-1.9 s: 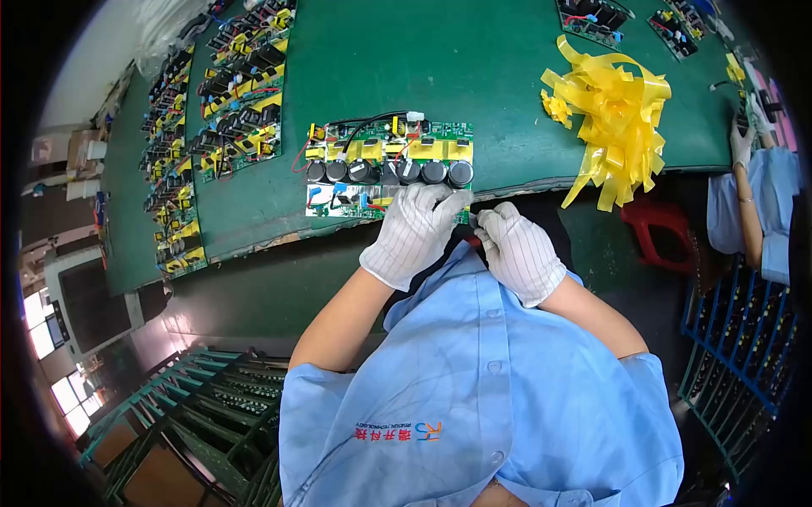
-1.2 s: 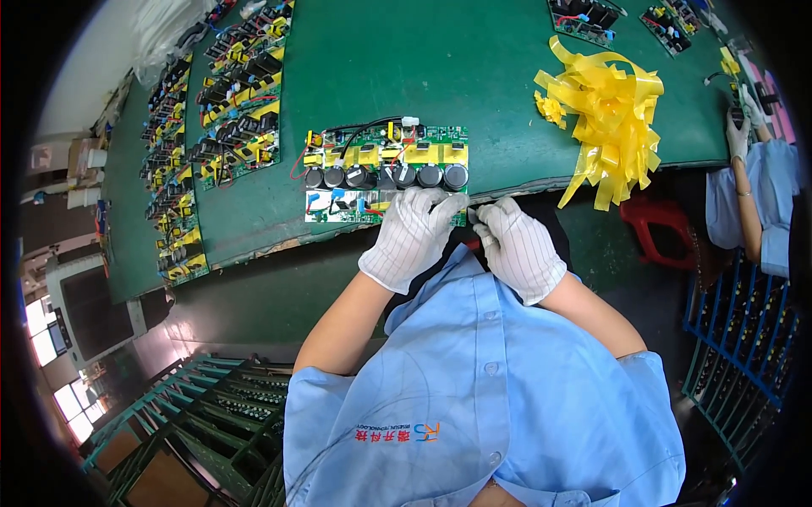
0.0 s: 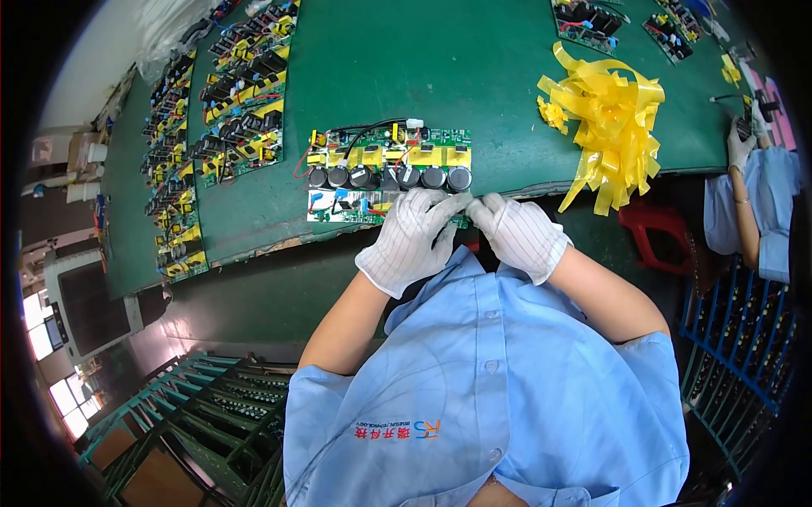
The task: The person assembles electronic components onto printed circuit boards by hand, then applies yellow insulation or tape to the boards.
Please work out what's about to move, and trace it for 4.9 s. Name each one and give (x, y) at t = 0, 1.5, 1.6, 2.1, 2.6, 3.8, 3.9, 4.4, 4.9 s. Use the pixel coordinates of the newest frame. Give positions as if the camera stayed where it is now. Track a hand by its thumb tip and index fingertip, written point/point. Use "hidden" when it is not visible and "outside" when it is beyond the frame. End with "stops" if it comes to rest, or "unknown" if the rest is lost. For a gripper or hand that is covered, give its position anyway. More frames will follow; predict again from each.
yellow tape strip: hidden (452, 186) (452, 186) (423, 192) (408, 184) (408, 167) (414, 150) (485, 36) hidden
left hand: (445, 226)/(465, 198) (437, 199)/(431, 180) (435, 197)/(433, 180) (426, 222)/(432, 214) (423, 222)/(429, 209) (350, 221)/(337, 189) (357, 220)/(343, 187) (359, 220)/(345, 189) (400, 245)/(373, 197)
right hand: (488, 226)/(474, 206) (491, 192)/(469, 180) (489, 192)/(466, 180) (480, 197)/(452, 179) (474, 188)/(433, 164) (445, 144)/(428, 147) (442, 129)/(421, 131) (577, 40)/(558, 25) (624, 155)/(628, 121)

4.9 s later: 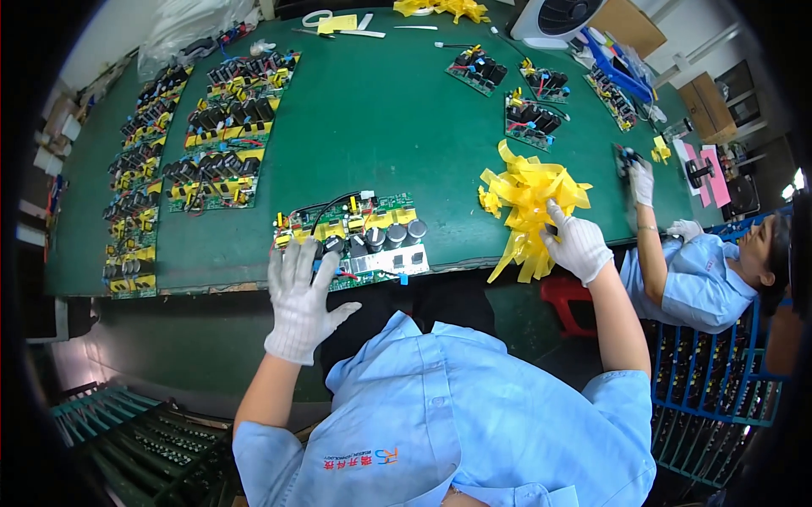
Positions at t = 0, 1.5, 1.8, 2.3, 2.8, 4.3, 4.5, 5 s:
small circuit board with capacitors: (315, 247) (304, 198) (305, 199) (322, 200) (319, 188) (341, 153) stops
small circuit board with capacitors: (388, 238) (372, 185) (371, 185) (393, 180) (402, 172) (399, 248) (410, 245) (395, 255)
small utility knife: hidden hidden hidden hidden hidden (466, 273) (454, 278) (445, 263)
left hand: (349, 303)/(334, 256) (319, 168)/(309, 162) (319, 172)/(306, 166) (329, 150)/(316, 153) (329, 112)/(307, 129) (414, 272)/(421, 250) (428, 238)/(427, 229) (430, 233)/(423, 214)
right hand: (548, 233)/(553, 205) (336, 162)/(345, 158) (343, 164)/(343, 162) (352, 145)/(354, 146) (356, 124)/(369, 128) (461, 283)/(474, 262) (455, 285)/(466, 265) (450, 270)/(451, 255)

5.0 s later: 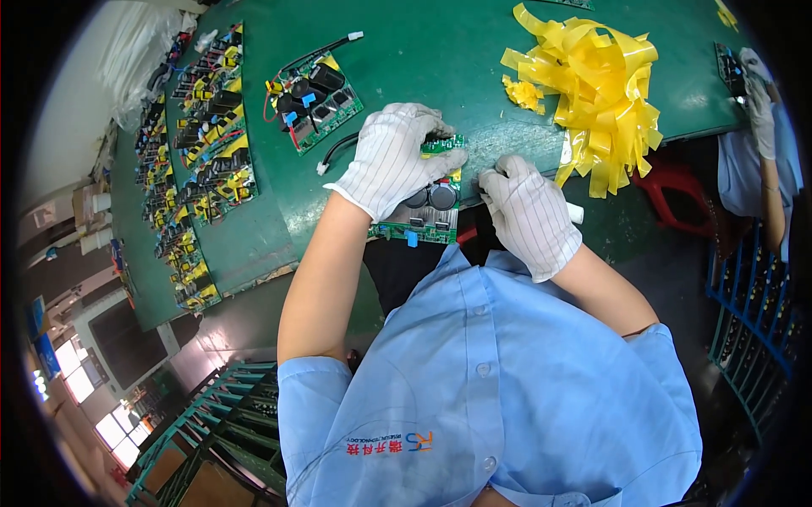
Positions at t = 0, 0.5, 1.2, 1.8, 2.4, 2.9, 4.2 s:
yellow tape strip: (448, 161) (448, 161) (448, 161) (448, 161) (432, 159) (419, 167) (419, 170)
left hand: (455, 154)/(441, 130) (461, 159)/(443, 137) (460, 153)/(443, 137) (413, 125)/(413, 103) (397, 141)/(364, 109) (382, 152)/(351, 117) (378, 158)/(350, 121)
right hand: (491, 196)/(487, 178) (485, 208)/(480, 193) (477, 206)/(477, 189) (482, 183)/(460, 166) (463, 176)/(440, 157) (465, 190)/(455, 172) (473, 191)/(439, 172)

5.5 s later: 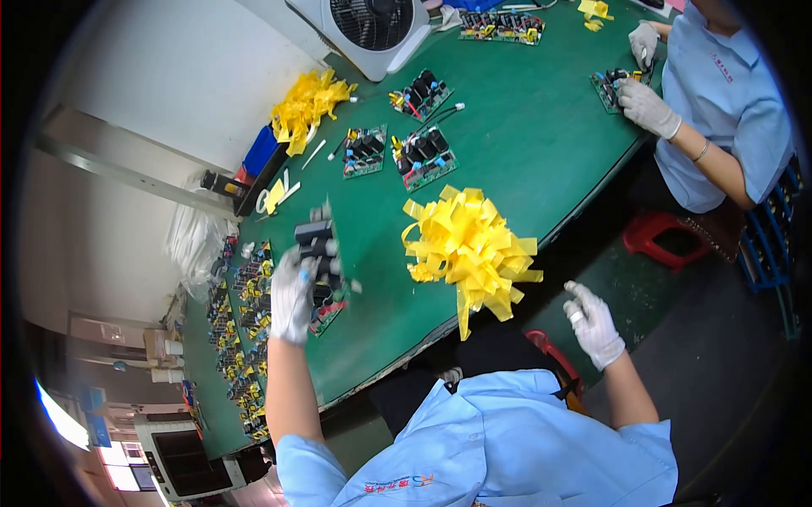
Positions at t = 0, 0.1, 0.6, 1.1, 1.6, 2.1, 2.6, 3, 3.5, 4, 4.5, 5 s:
small circuit board with capacitors: (325, 308) (325, 308) (325, 308) (319, 307) (358, 324) (363, 358) (374, 358) (375, 358) (374, 359) (375, 357) (370, 358) (360, 359)
small circuit board with capacitors: (318, 247) (362, 187) (525, 133) stops
small utility knife: hidden hidden hidden hidden (460, 355) (392, 350) (394, 351) (394, 349) (393, 344) (394, 344) hidden hidden
yellow tape strip: hidden hidden hidden hidden (372, 339) (372, 339) (372, 339) (372, 339) (372, 339) (372, 339) (368, 340) (351, 345)
left hand: (319, 256)/(325, 246) (353, 187)/(354, 174) (513, 122)/(513, 117) (324, 266)/(320, 270) (351, 331)/(350, 321) (351, 330)/(352, 317) (359, 324)/(357, 311) (361, 324)/(359, 312) (357, 324)/(357, 314) (356, 323)/(356, 312) (344, 324)/(339, 311) (319, 333)/(316, 309)
right hand: (568, 306)/(568, 285) (561, 313)/(562, 294) (578, 347)/(584, 332) (515, 354)/(508, 338) (463, 368)/(464, 343) (405, 355)/(395, 345) (410, 356)/(400, 346) (411, 355)/(400, 344) (413, 350)/(392, 334) (409, 350)/(390, 331) (399, 347)/(385, 336) (379, 349)/(371, 339)

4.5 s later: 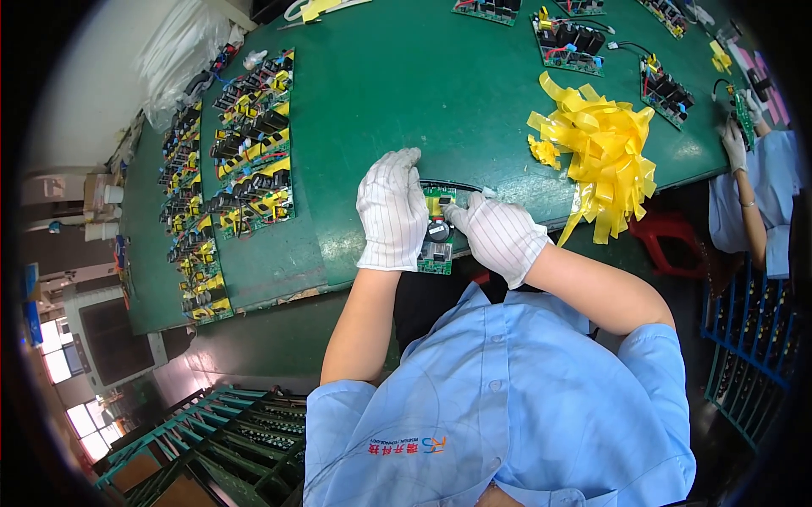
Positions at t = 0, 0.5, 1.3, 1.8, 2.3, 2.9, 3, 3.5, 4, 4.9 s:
small circuit board with capacitors: (424, 231) (418, 230) (417, 226) (410, 229) (410, 229) (462, 201) (483, 190) (480, 194) (470, 136) (644, 77)
yellow tape strip: (439, 205) (424, 206) (609, 92) hidden hidden hidden hidden hidden hidden hidden
left hand: (412, 173)/(415, 154) (388, 175)/(377, 140) (360, 192)/(365, 151) (322, 253)/(322, 221) (337, 251)/(345, 228) (348, 243)/(349, 226) (347, 241)/(344, 225) (347, 237)/(349, 227) (345, 235)/(348, 228) (272, 196)/(266, 192)
right hand: (471, 227)/(451, 207) (458, 224)/(440, 206) (656, 157)/(638, 109) (637, 184)/(634, 163) (490, 255)/(489, 214) (481, 210)/(479, 186) (490, 208)/(493, 183) (506, 211)/(510, 196) (522, 143)/(519, 118) (655, 89)/(662, 90)

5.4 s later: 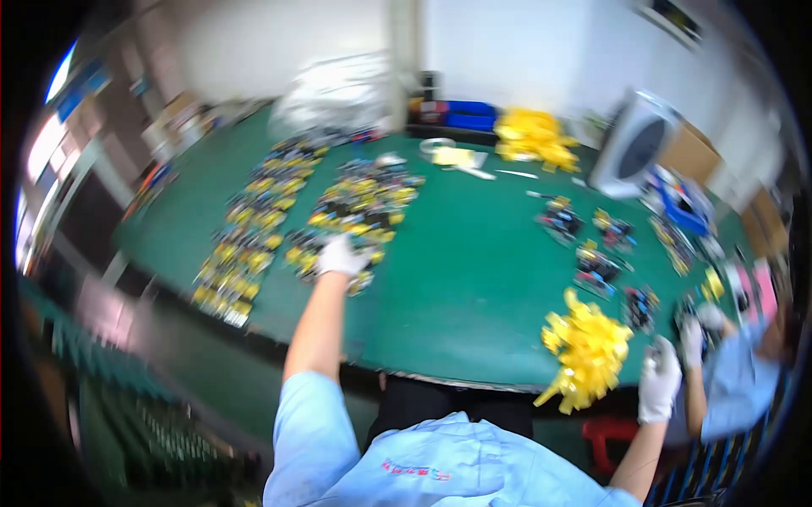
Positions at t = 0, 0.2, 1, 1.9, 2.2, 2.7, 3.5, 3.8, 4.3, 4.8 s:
double circuit board panel: (332, 260) (318, 260) (451, 348) (452, 349) (458, 348) (438, 344) stops
small utility knife: hidden hidden (499, 387) (500, 407) (518, 397) (505, 382) (477, 403) (471, 408) stops
left hand: (373, 253)/(351, 248) (355, 250)/(329, 245) (480, 375)/(461, 336) (428, 395)/(472, 375) (441, 386)/(493, 368) (414, 286)/(436, 288) (411, 285)/(433, 285) (406, 283)/(427, 280) stops
right hand: (649, 353)/(656, 341) (610, 376)/(618, 361) (503, 394)/(508, 383) (503, 416)/(508, 401) (519, 408)/(526, 394) (504, 386)/(507, 371) (483, 411)/(485, 400) (476, 420)/(478, 409) (472, 420)/(474, 410) (472, 419)/(467, 398)

